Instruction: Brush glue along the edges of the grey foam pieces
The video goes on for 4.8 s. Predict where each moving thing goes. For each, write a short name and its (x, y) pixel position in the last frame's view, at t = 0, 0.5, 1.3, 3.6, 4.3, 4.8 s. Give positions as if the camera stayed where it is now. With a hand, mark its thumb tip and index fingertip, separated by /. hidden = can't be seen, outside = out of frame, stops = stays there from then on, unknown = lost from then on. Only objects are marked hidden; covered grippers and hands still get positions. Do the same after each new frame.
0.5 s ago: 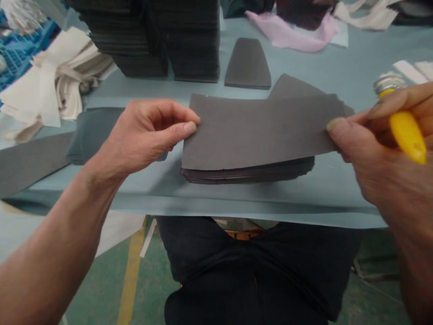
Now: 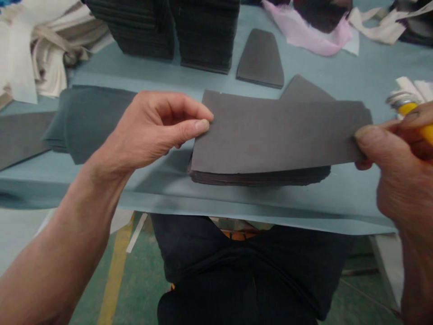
yellow-handled glue brush: (411, 110) (405, 119) (388, 123) (391, 139) (387, 134) (388, 134)
grey tapered foam piece: (279, 134) (272, 131) (270, 135) (263, 138) stops
left hand: (216, 131)/(211, 122) (211, 127)/(207, 118) (211, 129)/(208, 122) (214, 141)/(204, 119) (212, 139)/(205, 121) (210, 139)/(207, 123)
right hand: (346, 130)/(377, 127) (332, 133)/(371, 136) (340, 137)/(362, 126) (326, 147)/(356, 147) (329, 148)/(352, 150) (328, 153)/(353, 152)

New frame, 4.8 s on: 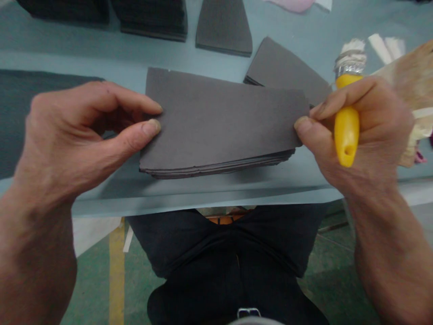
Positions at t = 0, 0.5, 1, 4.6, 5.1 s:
yellow-handled glue brush: (348, 99) (349, 99) (348, 100) (338, 97) (328, 101)
grey tapered foam piece: (223, 121) (223, 121) (224, 122) (221, 123) (214, 124)
right hand: (294, 129)/(315, 124) (295, 129)/(313, 125) (297, 129)/(316, 125) (301, 147)/(292, 149) (301, 138)/(275, 144)

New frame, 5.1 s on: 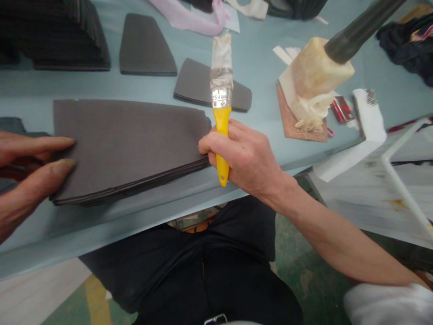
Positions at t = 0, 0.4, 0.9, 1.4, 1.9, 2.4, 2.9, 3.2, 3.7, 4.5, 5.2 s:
yellow-handled glue brush: (222, 110) (222, 119) (219, 132) (216, 139) (215, 138) (211, 136) (212, 136) (227, 131) (180, 144) (139, 127) (58, 109)
right hand: (212, 143)/(202, 151) (211, 144)/(205, 154) (210, 154)/(207, 158) (191, 161)/(206, 160) (175, 159)/(205, 157) (175, 159)/(203, 154) (175, 157)/(201, 154) (188, 148)/(207, 152) (141, 188)/(151, 159) (121, 166)/(107, 138) (8, 162)/(40, 123)

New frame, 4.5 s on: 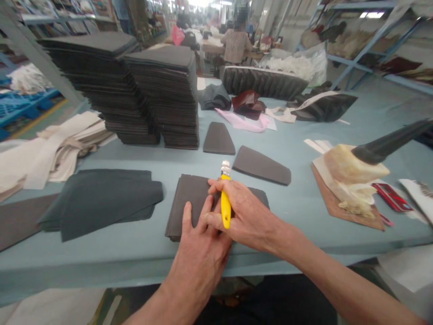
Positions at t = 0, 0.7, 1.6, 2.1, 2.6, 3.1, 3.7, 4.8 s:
yellow-handled glue brush: (225, 191) (184, 173) (222, 174) (218, 182) (217, 184) (214, 184) (132, 166) hidden
dark blue-grey fabric piece: (108, 200) (108, 200) (108, 200) (108, 200) (111, 199) (113, 191) (84, 202) (106, 165)
left hand: (232, 236)/(235, 216) (228, 237)/(239, 209) (228, 242)/(236, 210) (155, 227)/(157, 212) (146, 204)/(140, 190) (129, 189)/(120, 186) (89, 204)/(86, 200) (111, 200)/(137, 199)
right hand: (209, 215)/(206, 194) (159, 199)/(171, 177) (205, 182)/(205, 174) (201, 193)/(202, 185) (200, 196)/(200, 189) (199, 197)/(198, 191) (91, 193)/(114, 180) unknown

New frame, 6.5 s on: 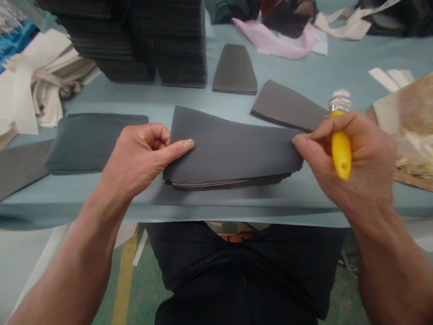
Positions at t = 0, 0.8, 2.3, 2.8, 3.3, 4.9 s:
yellow-handled glue brush: (340, 133) (328, 139) (243, 113) (244, 114) (245, 113) (331, 120)
dark blue-grey fabric piece: (230, 149) (230, 149) (224, 157) (223, 157) (219, 154) (222, 152)
left hand: (193, 144)/(167, 155) (191, 146)/(168, 154) (213, 181)/(197, 130) (217, 186)/(195, 132) (210, 197)/(167, 124) (193, 194)/(161, 138)
right hand: (294, 143)/(312, 144) (291, 144)/(308, 145) (218, 129)/(226, 121) (219, 134)/(229, 121) (219, 136)/(229, 122) (333, 107)/(306, 114)

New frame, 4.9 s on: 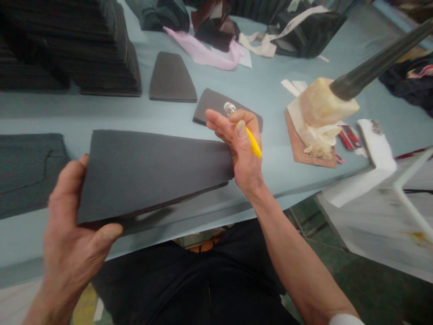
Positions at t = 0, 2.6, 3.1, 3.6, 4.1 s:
yellow-handled glue brush: (244, 129) (231, 147) (310, 134) (298, 118) (298, 85)
dark blue-grey fabric piece: (156, 172) (171, 168) (155, 175) stops
right hand: (238, 120)/(228, 124) (229, 147)/(227, 139) (312, 125)/(288, 131) (325, 99)/(284, 116) (325, 60)/(287, 88)

